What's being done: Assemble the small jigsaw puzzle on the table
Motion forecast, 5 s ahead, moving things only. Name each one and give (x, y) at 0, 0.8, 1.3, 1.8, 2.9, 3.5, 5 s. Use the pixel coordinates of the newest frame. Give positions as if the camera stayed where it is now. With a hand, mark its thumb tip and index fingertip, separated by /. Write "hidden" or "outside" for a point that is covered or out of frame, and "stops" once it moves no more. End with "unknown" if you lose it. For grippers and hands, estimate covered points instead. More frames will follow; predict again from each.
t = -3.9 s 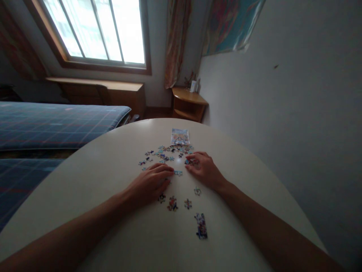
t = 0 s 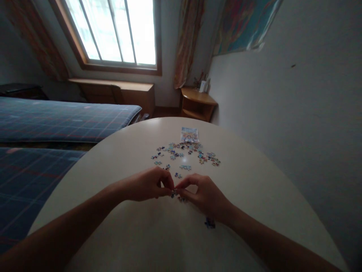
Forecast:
dark blue and purple puzzle piece: (173, 194) (171, 202) stops
left hand: (171, 193)/(172, 193) (165, 197)/(169, 202) (164, 194)/(168, 197) (151, 160)/(151, 160) (162, 156)/(165, 155) (171, 143)/(170, 144) (169, 149)/(171, 147)
right hand: (178, 191)/(176, 191) (178, 223)/(173, 211) (177, 222)/(173, 208) (174, 226)/(172, 211) (219, 156)/(221, 154) (226, 155)/(224, 157) (225, 155)/(222, 156)

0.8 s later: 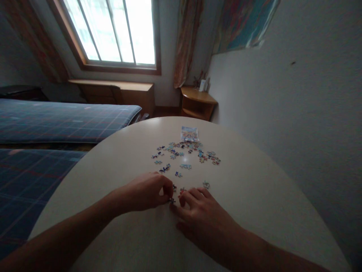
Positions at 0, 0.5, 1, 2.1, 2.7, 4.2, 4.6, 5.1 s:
light blue puzzle piece: hidden hidden hidden hidden hidden (169, 146) (183, 161) (192, 175)
left hand: (165, 196)/(170, 201) (164, 193)/(168, 196) (152, 159)/(151, 160) (162, 156)/(165, 154) (171, 143)/(170, 143) (169, 149)/(171, 146) (183, 162)/(184, 162) (188, 173)/(191, 173)
right hand: (178, 222)/(174, 210) (178, 221)/(174, 207) (175, 225)/(173, 210) (219, 155)/(221, 152) (226, 154)/(224, 155) (225, 153)/(222, 155) (217, 156)/(213, 154) (193, 180)/(193, 173)

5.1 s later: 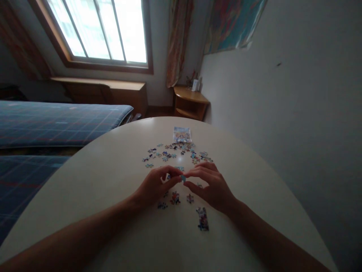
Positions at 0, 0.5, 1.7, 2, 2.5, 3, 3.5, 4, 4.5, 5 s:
light blue puzzle piece: (183, 178) (185, 177) (168, 163) (169, 166) (171, 168) stops
left hand: (180, 176)/(182, 175) (179, 177)/(182, 175) (166, 164)/(168, 160) (167, 166)/(169, 163) (169, 168)/(171, 166) (170, 169)/(172, 169) (170, 172)/(174, 173) (169, 172)/(175, 171) (169, 177)/(170, 176) (169, 174)/(169, 173)
right hand: (184, 183)/(184, 176) (187, 183)/(187, 175) (183, 194)/(177, 170) (182, 197)/(178, 172) (182, 197)/(177, 172) (182, 198)/(177, 172) (182, 198)/(177, 172) (184, 194)/(178, 170) unknown

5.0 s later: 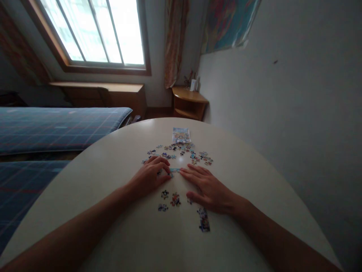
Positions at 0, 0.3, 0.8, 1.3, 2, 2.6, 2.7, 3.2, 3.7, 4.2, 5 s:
right hand: (184, 196)/(178, 172) (184, 196)/(178, 171) (184, 196)/(178, 171) (184, 196)/(177, 172) (187, 187)/(178, 172) (194, 180)/(186, 174) (196, 188)/(191, 181) (197, 190)/(196, 186) (193, 157)/(188, 152) (181, 149)/(181, 143) (174, 151)/(174, 144)

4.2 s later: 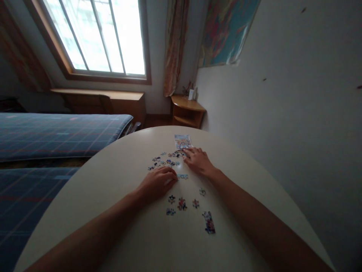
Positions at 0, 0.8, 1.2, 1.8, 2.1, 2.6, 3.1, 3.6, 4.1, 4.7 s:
turquoise puzzle piece: hidden hidden hidden hidden hidden (178, 164) (181, 168) (186, 173) (184, 178) (185, 185)
right hand: (184, 156)/(183, 150) (178, 158)/(177, 151) (183, 160)/(179, 154) (179, 160)/(174, 157) (178, 159)/(175, 155) (180, 165)/(178, 163) (184, 168)/(182, 166) (189, 172)/(186, 171) (187, 175)/(185, 176) (186, 179)/(184, 180)

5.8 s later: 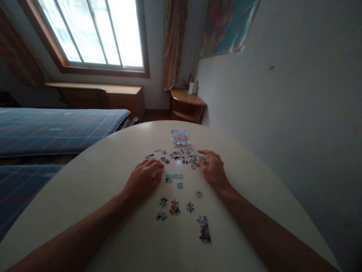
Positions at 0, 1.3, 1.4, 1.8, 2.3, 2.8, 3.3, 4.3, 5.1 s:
blue patterned puzzle piece: hidden hidden hidden hidden (187, 167) (187, 167) (187, 167) (187, 167) (181, 171)
left hand: (160, 170)/(164, 168) (165, 174)/(168, 174) (165, 174)/(168, 174) (166, 174)/(169, 174) (166, 174)/(169, 175) (167, 175)/(170, 176) (169, 178)/(172, 178) (169, 177)/(172, 179) (172, 177)/(175, 174)
right hand: (203, 161)/(198, 151) (194, 159)/(193, 158) (192, 162)/(190, 160) (188, 168)/(185, 154) (193, 165)/(188, 154) (192, 166)/(189, 157) (194, 164)/(191, 159) (193, 165)/(193, 161) (183, 173)/(179, 167)

